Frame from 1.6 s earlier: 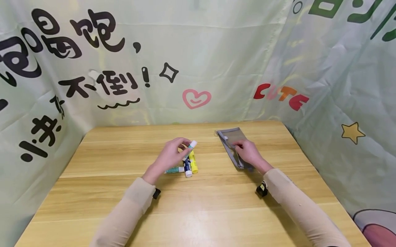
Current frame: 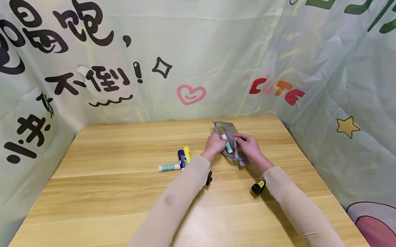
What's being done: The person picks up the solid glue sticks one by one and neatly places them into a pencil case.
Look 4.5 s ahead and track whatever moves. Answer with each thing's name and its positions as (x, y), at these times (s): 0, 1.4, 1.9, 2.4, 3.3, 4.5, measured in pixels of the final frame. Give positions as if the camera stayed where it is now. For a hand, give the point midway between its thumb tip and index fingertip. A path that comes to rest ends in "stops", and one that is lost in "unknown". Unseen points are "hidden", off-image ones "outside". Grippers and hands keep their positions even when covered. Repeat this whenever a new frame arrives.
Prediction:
left hand: (228, 142) (225, 136) (202, 133) (183, 144) (173, 168) (172, 169)

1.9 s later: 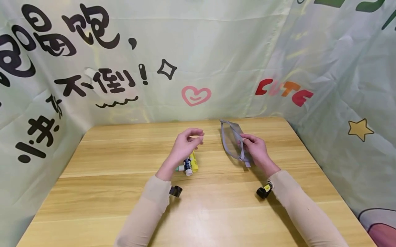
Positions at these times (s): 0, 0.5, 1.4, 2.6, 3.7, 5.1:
white and teal glue stick: (176, 168) (176, 168) (174, 168) (173, 168) (180, 147) (219, 139)
left hand: (206, 135) (187, 145) (178, 169) (176, 170) (182, 146) (221, 138)

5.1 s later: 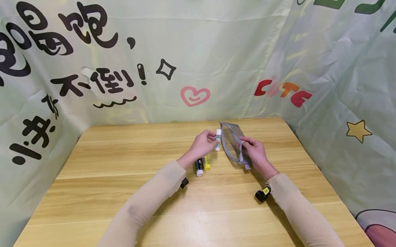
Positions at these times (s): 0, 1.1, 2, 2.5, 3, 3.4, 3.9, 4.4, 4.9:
white and teal glue stick: (218, 140) (233, 145) hidden hidden hidden hidden hidden hidden hidden
dark blue glue stick: (199, 165) (199, 165) (199, 165) (199, 165) (199, 165) (199, 165) (199, 165) (149, 165) (152, 166)
left hand: (220, 139) (236, 145) (239, 142) (228, 135) (190, 133) (163, 144) (151, 162) (150, 166) (155, 165)

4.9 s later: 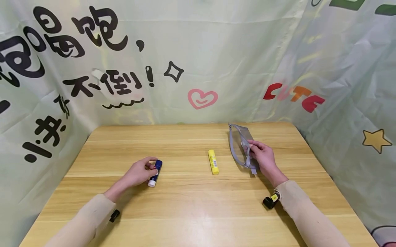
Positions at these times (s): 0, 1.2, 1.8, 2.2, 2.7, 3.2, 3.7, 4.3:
dark blue glue stick: (155, 173) (186, 158) (208, 144) (222, 139) (231, 142) (231, 145) (231, 148) (237, 149)
left hand: (160, 166) (190, 149) (212, 135) (225, 130) (234, 134) (235, 138) (234, 143) (238, 148)

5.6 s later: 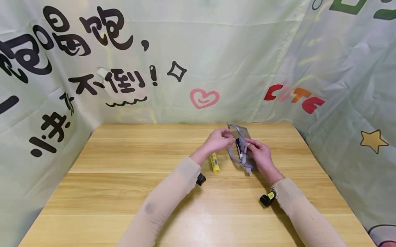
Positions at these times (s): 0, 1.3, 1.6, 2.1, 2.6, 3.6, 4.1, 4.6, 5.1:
yellow glue stick: (214, 161) (214, 161) (215, 160) (215, 160) (215, 159) (224, 149) (230, 146) (235, 147) (238, 149)
left hand: (237, 137) (218, 151) (219, 153) (219, 155) (219, 154) (227, 144) (233, 140) (238, 141) (240, 143)

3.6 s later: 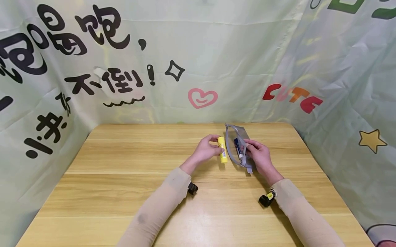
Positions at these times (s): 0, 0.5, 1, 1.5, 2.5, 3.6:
yellow glue stick: (223, 150) (229, 146) (234, 147) (236, 149) (237, 150) (235, 147)
left hand: (226, 144) (231, 140) (237, 141) (238, 143) (239, 145) (228, 146)
right hand: (249, 143) (249, 142) (249, 142) (249, 142) (247, 142) (236, 150)

